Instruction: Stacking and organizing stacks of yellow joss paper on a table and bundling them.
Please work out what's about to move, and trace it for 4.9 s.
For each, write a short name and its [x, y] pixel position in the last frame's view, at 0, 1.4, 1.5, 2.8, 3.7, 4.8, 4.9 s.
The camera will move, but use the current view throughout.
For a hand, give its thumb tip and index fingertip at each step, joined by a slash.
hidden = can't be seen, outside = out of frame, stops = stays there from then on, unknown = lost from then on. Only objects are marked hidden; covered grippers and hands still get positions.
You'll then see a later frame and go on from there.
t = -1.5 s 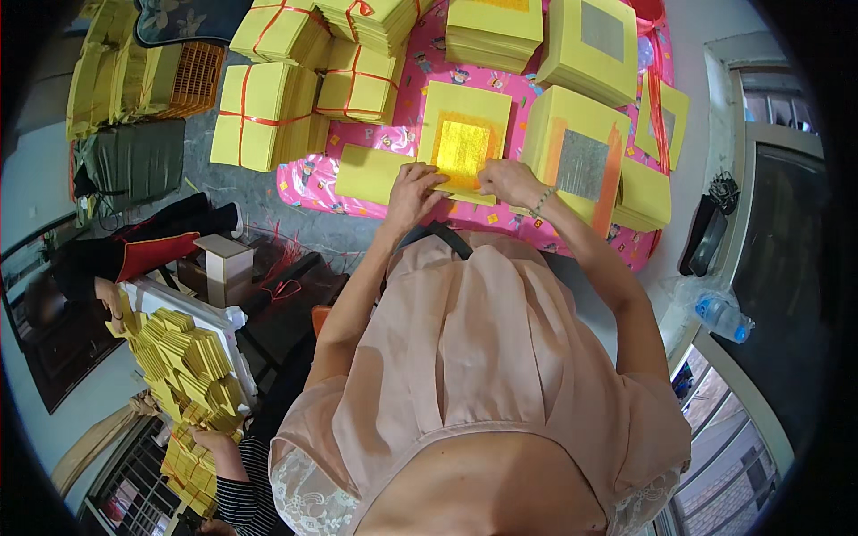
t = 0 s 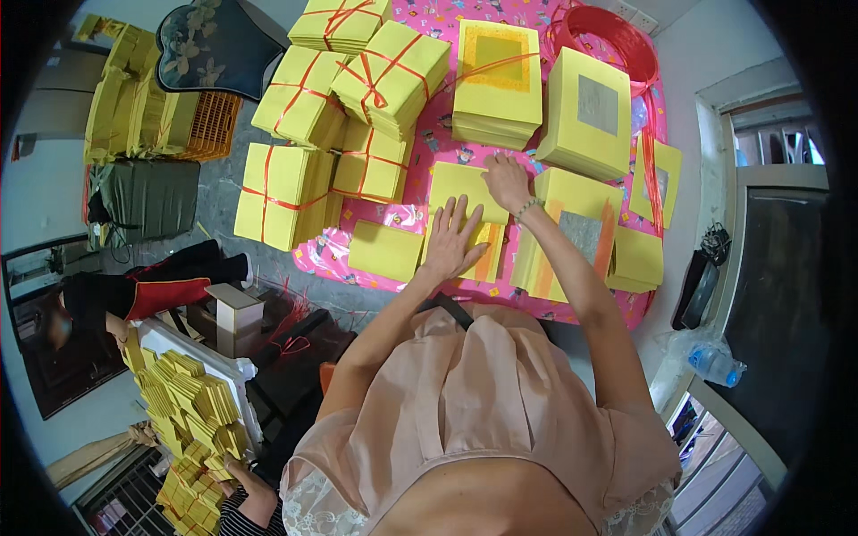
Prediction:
yellow joss paper with gold foil: [468, 193] [471, 196] [471, 196] [406, 251] [388, 248] [381, 250] [381, 250]
yellow joss paper with gold foil: [484, 253] [484, 253] [484, 253] [484, 253] [484, 253] [464, 236] [464, 236]
left hand: [486, 246]/[479, 207] [469, 251]/[465, 210] [468, 251]/[465, 210] [398, 272]/[399, 266] [382, 262]/[380, 260] [451, 272]/[451, 252] [451, 272]/[451, 252]
right hand: [486, 178]/[490, 165] [486, 223]/[491, 215] [486, 224]/[490, 215] [474, 263]/[478, 252] [483, 276]/[481, 261] [485, 262]/[489, 263] [484, 262]/[489, 263]

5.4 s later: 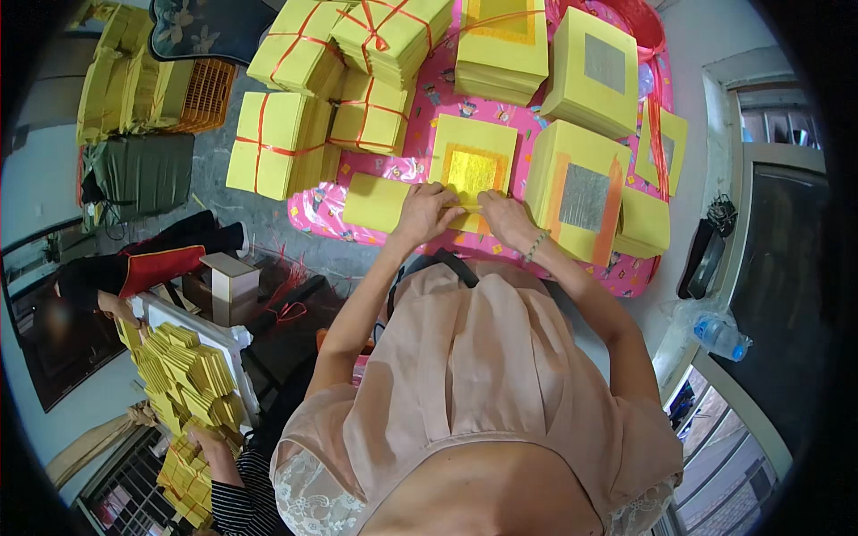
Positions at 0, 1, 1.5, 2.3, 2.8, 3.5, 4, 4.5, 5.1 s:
yellow joss paper with gold foil: [472, 163] [472, 140] [472, 140] [476, 143] [476, 145] [473, 145] [418, 200] [379, 204] [385, 204]
left hand: [457, 214]/[455, 198] [482, 196]/[483, 158] [483, 196]/[483, 158] [489, 203]/[482, 159] [476, 201]/[467, 157] [471, 157]/[471, 166] [407, 217]/[411, 218] [373, 220]/[372, 213] [381, 219]/[375, 213]
right hand: [481, 214]/[486, 204] [481, 134]/[480, 122] [480, 134]/[480, 124] [489, 186]/[490, 174] [488, 179]/[490, 169] [488, 174]/[490, 166] [486, 192]/[494, 180] [486, 215]/[489, 203] [490, 221]/[492, 208]

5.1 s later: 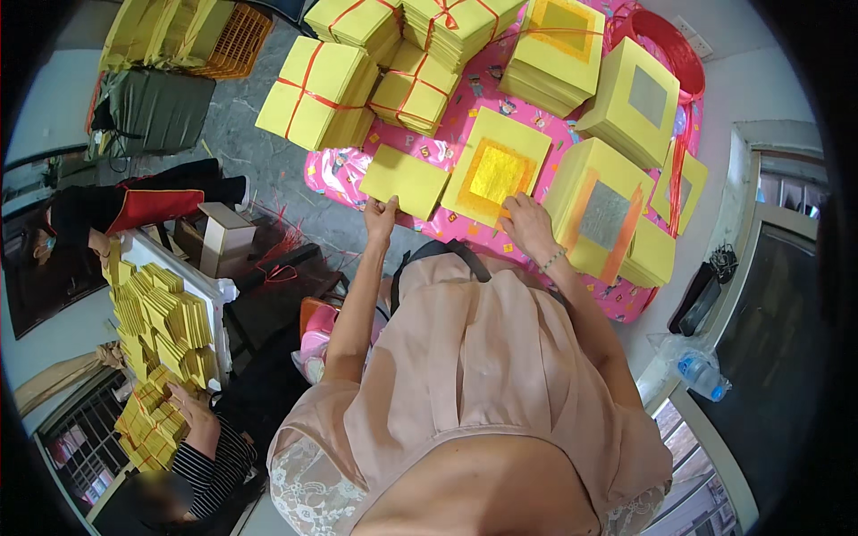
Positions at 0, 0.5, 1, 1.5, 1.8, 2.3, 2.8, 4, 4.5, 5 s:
yellow joss paper with gold foil: [496, 172] [496, 172] [507, 173] [508, 172] [510, 168] [517, 153] [513, 135] [512, 139] stops
left hand: [395, 196]/[391, 190] [394, 198]/[360, 194] [466, 217]/[466, 193] [474, 220]/[475, 202] [475, 213]/[475, 201] [494, 210]/[502, 179] [506, 194]/[515, 156] [507, 199]/[511, 158] [492, 199]/[492, 156] [485, 175]/[486, 151]
right hand: [505, 219]/[511, 207] [503, 230]/[505, 212] [506, 222]/[512, 221] [506, 221]/[511, 221] [506, 219]/[511, 218] [522, 175]/[527, 173] [519, 134]/[525, 122] [512, 184]/[514, 173] [501, 176]/[512, 171] [511, 181]/[520, 165]

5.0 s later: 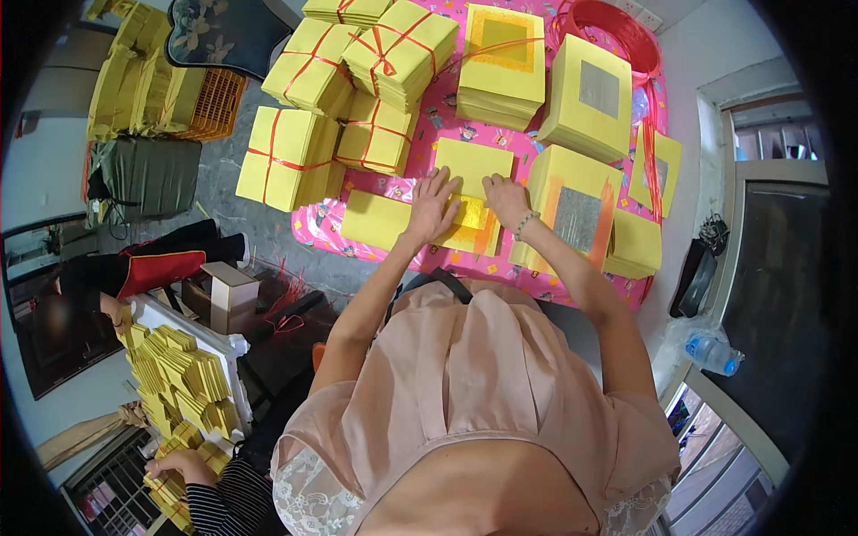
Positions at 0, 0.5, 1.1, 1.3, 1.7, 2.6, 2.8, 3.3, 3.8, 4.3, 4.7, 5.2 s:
yellow joss paper with gold foil: [472, 169] [473, 167] [440, 204] [385, 217] [382, 222] [387, 221] [387, 221] [380, 221] stops
yellow joss paper with gold foil: [471, 224] [471, 224] [471, 224] [471, 224] [471, 224] [471, 224] [471, 224] [466, 200] [469, 199] stops
left hand: [458, 204]/[456, 180] [470, 186]/[471, 196] [427, 229]/[416, 233] [379, 238]/[376, 244] [374, 241]/[372, 247] [379, 240]/[355, 222] [380, 241]/[364, 220] [439, 241]/[436, 220] [456, 247]/[458, 233] [456, 245]/[457, 236] [456, 244]/[457, 237] [459, 238]/[457, 234]
right hand: [487, 204]/[492, 187] [489, 195]/[489, 190] [489, 221]/[499, 208] [483, 233]/[491, 220] [486, 241]/[492, 227] [488, 257]/[488, 239] [488, 246]/[488, 238] [495, 243]/[497, 242] [491, 244]/[497, 242] [490, 244]/[496, 243] [489, 246]/[495, 244] [476, 240]/[482, 233]

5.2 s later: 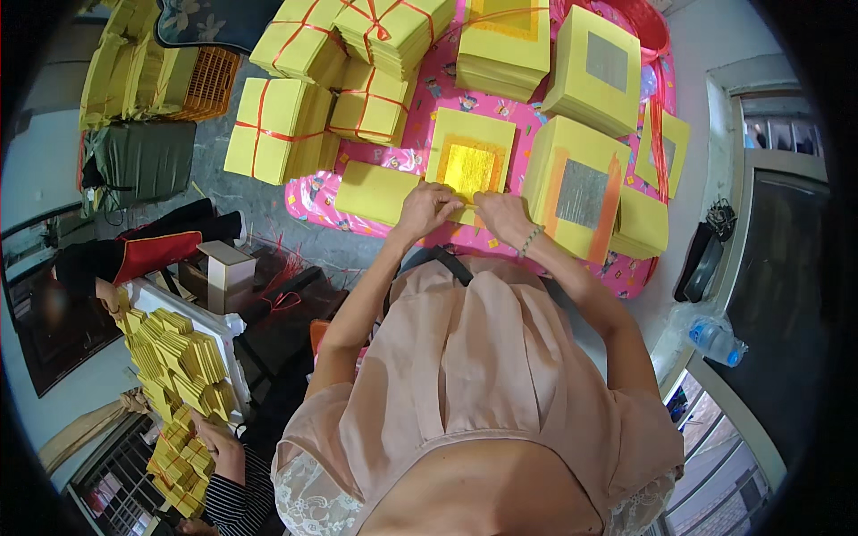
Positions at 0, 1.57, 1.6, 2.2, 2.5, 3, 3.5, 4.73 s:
yellow joss paper with gold foil: [469, 162] [470, 140] [471, 140] [474, 139] [473, 139] [470, 138] [474, 136] [380, 194]
left hand: [459, 211]/[456, 206] [481, 188]/[479, 152] [481, 189]/[479, 153] [484, 195]/[478, 156] [475, 196]/[465, 153] [461, 179]/[457, 148] [473, 151]/[472, 160] [373, 211]/[367, 205]
right hand: [476, 213]/[483, 205] [480, 129]/[481, 117] [480, 129]/[481, 117] [486, 172]/[489, 165] [481, 171]/[490, 163] [486, 171]/[490, 157] [494, 167]/[492, 161] [484, 217]/[489, 201]

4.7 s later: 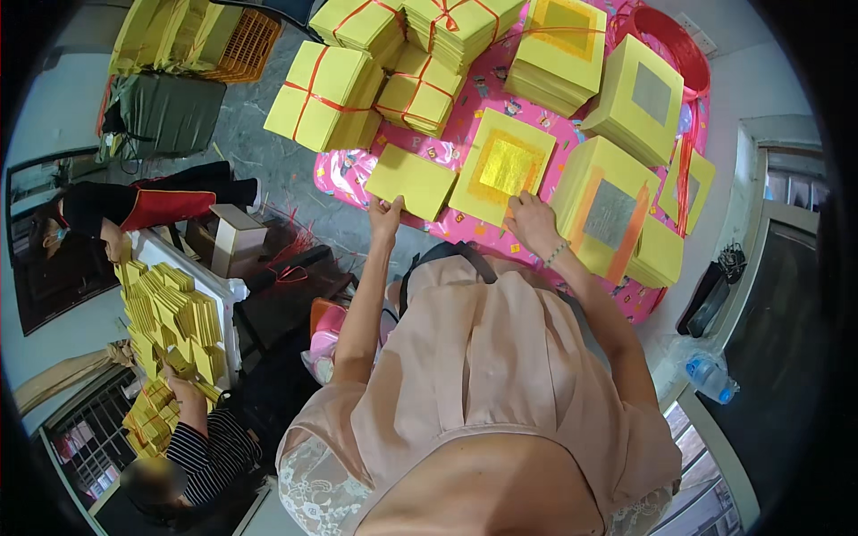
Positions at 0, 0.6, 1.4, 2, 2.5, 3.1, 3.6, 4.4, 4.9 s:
yellow joss paper with gold foil: [504, 167] [504, 167] [515, 169] [519, 168] [522, 167] [532, 148] [528, 127] [532, 115] [538, 111]
left hand: [400, 198]/[394, 191] [407, 193]/[376, 174] [448, 197]/[433, 164] [471, 214]/[481, 199] [480, 215]/[484, 198] [492, 196]/[495, 173] [513, 193]/[520, 156] stops
right hand: [510, 221]/[517, 207] [513, 235]/[513, 208] [518, 225]/[523, 220] [516, 225]/[523, 221] [517, 222]/[523, 219] [521, 197]/[527, 190] [534, 142]/[541, 130] [514, 138]/[518, 125] [517, 174]/[522, 162]

